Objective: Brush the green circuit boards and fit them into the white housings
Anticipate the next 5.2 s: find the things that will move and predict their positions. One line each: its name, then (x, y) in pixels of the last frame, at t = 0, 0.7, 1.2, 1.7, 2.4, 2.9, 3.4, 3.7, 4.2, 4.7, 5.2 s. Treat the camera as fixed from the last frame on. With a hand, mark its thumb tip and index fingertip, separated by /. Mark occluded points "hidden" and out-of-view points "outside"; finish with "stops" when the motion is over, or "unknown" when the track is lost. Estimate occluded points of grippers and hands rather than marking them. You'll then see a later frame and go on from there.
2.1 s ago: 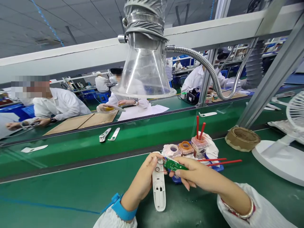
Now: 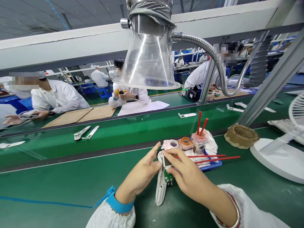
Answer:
white plastic housing: (161, 180) (161, 175) (159, 179) (162, 190) (158, 188) (161, 161) (161, 177) (162, 170) (159, 171) (159, 166) (159, 157)
green circuit board with display: (168, 168) (170, 166) (169, 169) (170, 167) (170, 169) (168, 169) (164, 169) (165, 167) (161, 167) (164, 169) (167, 168)
left hand: (163, 163)/(162, 143) (166, 161)/(168, 149) (162, 161)/(170, 155) (168, 161)/(170, 157) (165, 167)/(176, 167) (160, 167)/(171, 170) (162, 161)/(169, 155) (161, 160)/(167, 151) (156, 163)/(169, 152) (155, 163)/(170, 159) (155, 166)/(167, 170)
right hand: (173, 167)/(161, 153) (172, 166)/(171, 149) (173, 167)/(171, 150) (171, 166)/(169, 149) (169, 167)/(164, 156) (166, 168)/(163, 156) (165, 172)/(160, 159) (166, 171)/(162, 158) (166, 176)/(161, 162) (169, 177)/(163, 165) (169, 170)/(167, 158)

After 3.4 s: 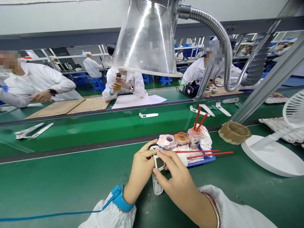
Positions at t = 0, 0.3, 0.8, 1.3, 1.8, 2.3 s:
white plastic housing: (156, 172) (157, 166) (155, 167) (154, 162) (155, 153) (157, 167)
left hand: (158, 156)/(165, 150) (157, 155)/(164, 146) (151, 159)/(166, 148) (151, 158)/(167, 154) (151, 161)/(163, 165) (159, 155)/(159, 138)
right hand: (160, 168)/(156, 155) (162, 167)/(159, 153) (162, 172)/(157, 158) (164, 174)/(159, 161) (165, 166)/(164, 154) (165, 162)/(165, 151)

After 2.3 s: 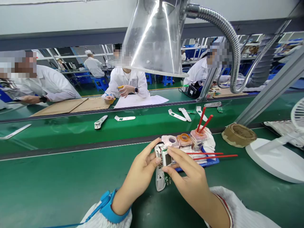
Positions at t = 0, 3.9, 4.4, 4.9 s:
white plastic housing: (160, 168) (145, 173) (143, 175) (134, 165)
green circuit board with display: (167, 163) (168, 162) (168, 165) (156, 150)
red-handled brush: (196, 153) (212, 178) (222, 163) (232, 148)
left hand: (162, 156)/(162, 139) (156, 156)/(155, 146) (155, 155)/(154, 148) (143, 145)/(140, 142)
right hand: (168, 164)/(168, 152) (242, 200)/(237, 198) unknown

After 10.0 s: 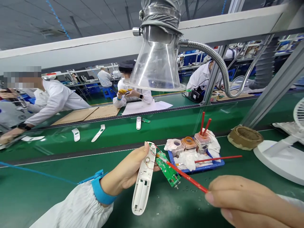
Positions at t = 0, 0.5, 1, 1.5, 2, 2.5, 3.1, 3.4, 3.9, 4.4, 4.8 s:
white plastic housing: (144, 179) (143, 181) (142, 181) (143, 173) (167, 157) (164, 161) (166, 151) (167, 152) (170, 170) (169, 174) (173, 178)
green circuit board with display: (168, 169) (169, 174) (167, 173) (162, 170) (183, 177) (175, 163) (174, 163) (175, 163) (173, 162) (172, 168) (173, 169)
left hand: (150, 141)/(156, 151) (152, 143)/(158, 156) (150, 145)/(156, 153) (151, 151)/(152, 151) (172, 161)/(173, 147) (167, 147)/(165, 138) (170, 145)/(166, 140) (172, 147)/(167, 138) (171, 158)/(165, 143) (173, 156)/(166, 145) (170, 153)/(167, 144)

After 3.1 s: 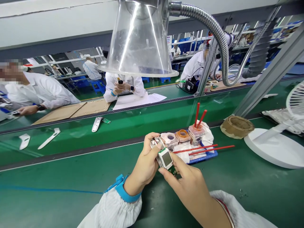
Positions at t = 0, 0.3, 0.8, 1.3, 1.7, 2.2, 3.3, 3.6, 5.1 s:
white plastic housing: (158, 149) (159, 150) (162, 170) (161, 175) (165, 179) (164, 178) (164, 175) (164, 173) (166, 177)
green circuit board with display: (167, 161) (168, 161) (166, 161) (164, 168) (166, 168) (165, 170) (164, 169) (164, 167) (164, 169)
left hand: (162, 142)/(158, 137) (164, 145)/(159, 135) (163, 157)/(156, 140) (165, 155)/(157, 143) (162, 152)/(159, 141) (160, 147)/(160, 142) (170, 157)/(164, 144) (168, 152)/(162, 141) (169, 156)/(162, 140)
right hand: (164, 168)/(166, 153) (164, 165)/(166, 154) (160, 167)/(165, 146) (168, 168)/(159, 152) (172, 165)/(161, 152) (166, 171)/(161, 154) (166, 173)/(167, 152) (164, 168)/(165, 147) (160, 168)/(165, 146)

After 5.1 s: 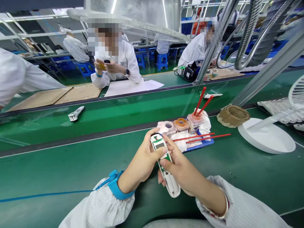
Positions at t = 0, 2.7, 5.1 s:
white plastic housing: (165, 166) hidden (88, 115)
white plastic housing: hidden (161, 94) (133, 196)
green circuit board with display: hidden (173, 86) (164, 175)
left hand: (169, 145)/(161, 128) (166, 90)/(162, 85) (143, 189)/(146, 169)

